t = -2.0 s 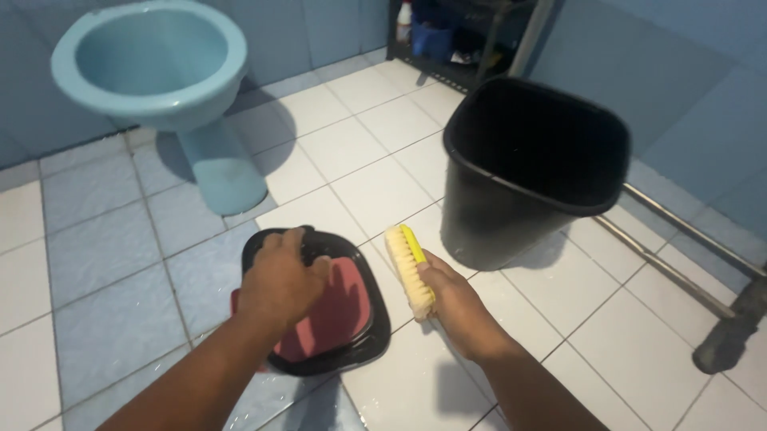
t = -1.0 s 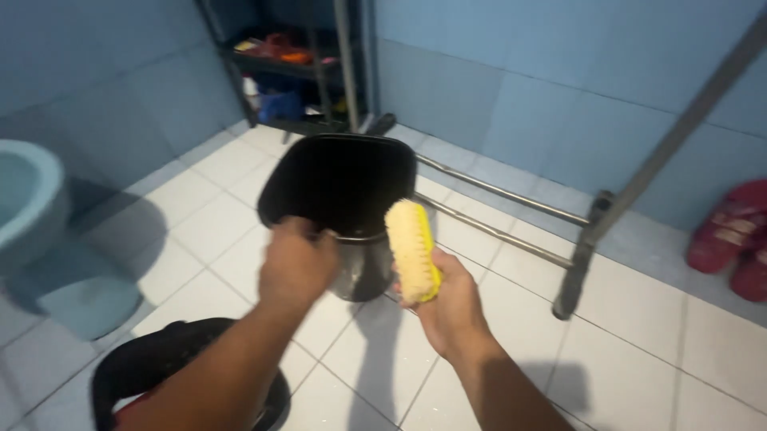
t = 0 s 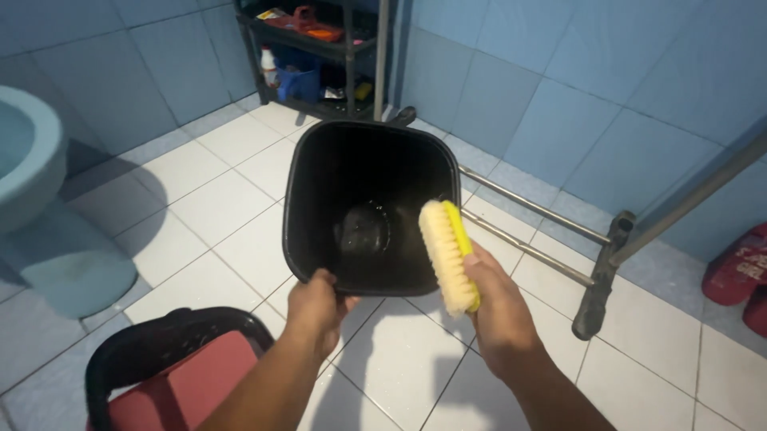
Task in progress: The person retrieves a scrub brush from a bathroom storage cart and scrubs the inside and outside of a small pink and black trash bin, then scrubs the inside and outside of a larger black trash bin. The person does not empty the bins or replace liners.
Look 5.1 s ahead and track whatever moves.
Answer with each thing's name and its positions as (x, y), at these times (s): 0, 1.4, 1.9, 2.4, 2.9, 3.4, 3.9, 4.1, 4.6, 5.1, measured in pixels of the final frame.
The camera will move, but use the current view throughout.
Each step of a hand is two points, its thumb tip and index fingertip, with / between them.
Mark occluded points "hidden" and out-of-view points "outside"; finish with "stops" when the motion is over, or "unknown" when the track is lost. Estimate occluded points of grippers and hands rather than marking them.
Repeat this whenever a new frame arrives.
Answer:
yellow scrub brush: (449, 256) (423, 263) (442, 254) (421, 262) (403, 246) (458, 228) (365, 264) (432, 274) (438, 270) (452, 277)
large black trash bin: (370, 210) (376, 278) (347, 263) (348, 262) (333, 251) (322, 261) (363, 300) (354, 306) (349, 304) (356, 303)
left hand: (326, 271)/(340, 276) (295, 250)/(297, 263) (259, 260)/(270, 285) (296, 265)/(274, 290) (328, 263)/(259, 233) (360, 266)/(341, 280) (332, 263)/(321, 294) (308, 275)/(294, 304) (295, 279)/(291, 307) (299, 274)/(295, 297)
right hand: (475, 258)/(452, 238) (446, 281)/(446, 249) (472, 268)/(464, 246) (444, 270)/(442, 253) (430, 251)/(425, 236) (490, 236)/(466, 214) (375, 300)/(385, 257) (429, 286)/(440, 261) (430, 298)/(439, 275) (442, 300)/(454, 268)

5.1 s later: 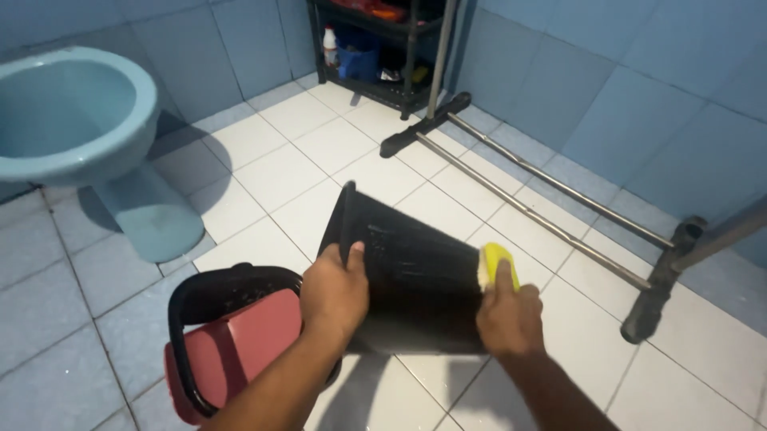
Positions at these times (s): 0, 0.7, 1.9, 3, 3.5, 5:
yellow scrub brush: (497, 269) (422, 254) (390, 270) (514, 258) (404, 245) (523, 280)
large black trash bin: (410, 278) (406, 281) (436, 291) (432, 293) (444, 293) (436, 295)
left hand: (357, 245)/(350, 268) (359, 234)/(351, 263) (361, 254)/(376, 270) (363, 284)/(367, 283) (365, 282)/(358, 282) (364, 275)/(372, 290)
right hand: (485, 291)/(500, 262) (408, 281)/(419, 268) (388, 295)/(401, 267) (505, 271)/(516, 256) (400, 263)/(412, 239) (506, 295)/(528, 275)

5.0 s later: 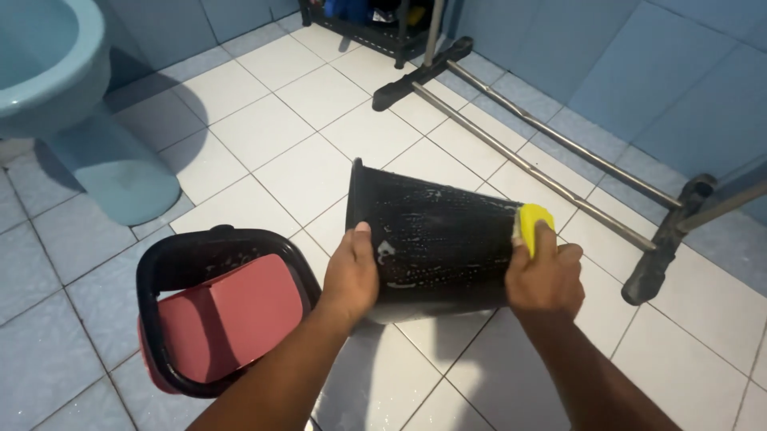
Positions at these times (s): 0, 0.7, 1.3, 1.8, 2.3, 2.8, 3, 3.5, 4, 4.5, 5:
yellow scrub brush: (533, 229) (529, 222) (504, 202) (505, 222) (501, 218) (437, 219) (387, 224) (372, 240) (367, 195) (360, 203) (362, 163)
large black trash bin: (440, 245) (433, 238) (445, 236) (420, 233) (433, 224) (442, 227) (436, 229) (433, 235) (439, 241) (435, 250) (425, 249)
left hand: (362, 225)/(370, 242) (353, 225)/(348, 216) (361, 215)/(375, 204) (348, 188)/(353, 187) (369, 223)/(373, 210) (378, 238)/(384, 217) (346, 198)/(376, 216) (333, 208)/(366, 223) (342, 203)/(356, 201) (346, 193)/(370, 193) (321, 173)/(354, 186)
right hand: (515, 244)/(539, 223) (503, 233)/(528, 213) (489, 216)/(510, 195) (491, 235)/(512, 214) (486, 235)/(510, 211) (427, 242)/(448, 209) (376, 250)/(390, 208) (360, 265)/(372, 225) (353, 218)/(374, 188) (352, 224)/(370, 195) (355, 174)/(376, 152)

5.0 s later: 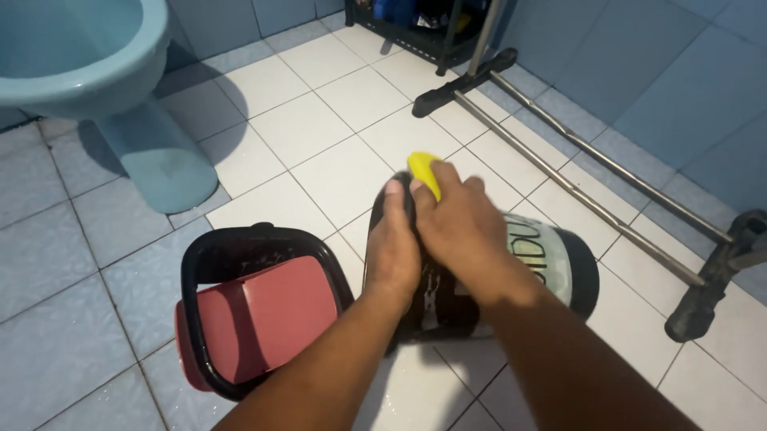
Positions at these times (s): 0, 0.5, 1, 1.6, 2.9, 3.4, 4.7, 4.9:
yellow scrub brush: (423, 175) (418, 171) (428, 204) (559, 217) (562, 230) (425, 197) (523, 209) (439, 209)
large black trash bin: (479, 268) (475, 267) (485, 277) (473, 252) (470, 257) (486, 259) (488, 264) (497, 268)
left hand: (385, 182)/(407, 196) (404, 197)/(422, 234) (407, 196)/(421, 224) (406, 210)/(406, 233) (402, 215)/(397, 204) (397, 214)/(393, 207) (412, 219)/(408, 212) (408, 218)/(412, 219)
right hand: (417, 185)/(437, 164) (414, 178)/(426, 163) (427, 216)/(437, 191) (552, 220)/(566, 214) (558, 243)/(576, 232) (426, 214)/(441, 191) (510, 224)/(524, 231) (431, 227)/(450, 200)

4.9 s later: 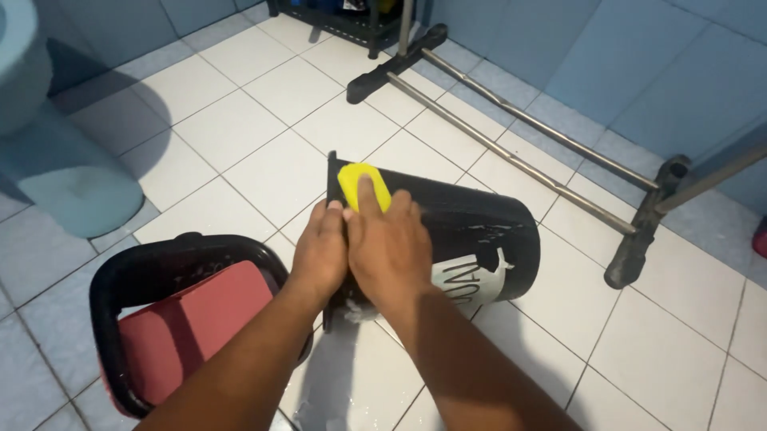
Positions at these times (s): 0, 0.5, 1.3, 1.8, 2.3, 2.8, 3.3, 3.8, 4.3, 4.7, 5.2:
yellow scrub brush: (364, 190) (450, 188) (408, 181) (524, 208) (391, 182) (449, 175) (371, 204) (442, 187) (437, 137) (457, 185) (372, 253)
large black trash bin: (434, 242) (426, 240) (429, 238) (423, 244) (431, 230) (417, 236) (414, 232) (412, 232) (407, 266) (428, 204) (365, 165)
left hand: (336, 204)/(346, 205) (337, 204)/(344, 198) (330, 204)/(336, 199) (340, 201)/(345, 188) (350, 199)/(347, 212) (371, 209)/(358, 243) (351, 215)/(347, 202) (361, 228)/(345, 185) (385, 238)/(346, 208) (364, 179)/(333, 198) (312, 235)/(331, 242)
right hand: (356, 210)/(375, 180) (436, 196)/(454, 194) (395, 201)/(413, 182) (516, 222)/(536, 198) (383, 207)/(399, 171) (445, 197)/(451, 162) (374, 231)/(373, 193) (443, 210)/(447, 177) (448, 162)/(452, 121) (482, 195)/(489, 167) (377, 272)/(387, 244)

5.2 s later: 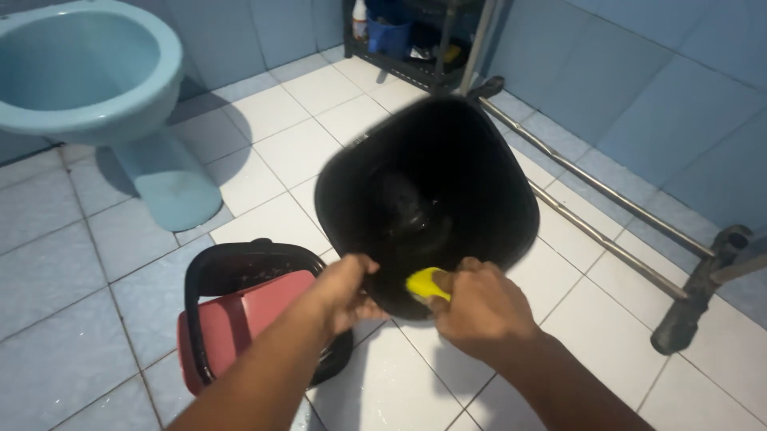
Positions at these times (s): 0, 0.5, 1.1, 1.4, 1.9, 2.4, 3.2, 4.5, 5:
yellow scrub brush: (429, 285) (398, 276) (413, 268) (479, 246) (417, 273) (427, 265) (424, 252) (409, 271) (403, 277)
large black trash bin: (428, 206) (424, 194) (445, 196) (458, 206) (430, 195) (433, 196) (470, 196) (440, 199) (435, 202)
left hand: (373, 261)/(386, 270) (379, 250)/(407, 265) (385, 239)/(400, 251) (388, 240)/(401, 247) (368, 232)/(395, 247) (358, 214)/(371, 248) (388, 227)/(398, 247) (343, 185)/(345, 216) (350, 182)/(341, 220)
right hand: (433, 303)/(442, 279) (405, 271)/(410, 263) (415, 279)/(422, 268) (486, 287)/(492, 257) (416, 284)/(418, 272) (451, 316)/(432, 263) (424, 276)/(422, 229) (405, 280)/(413, 261) (410, 322)/(411, 268)

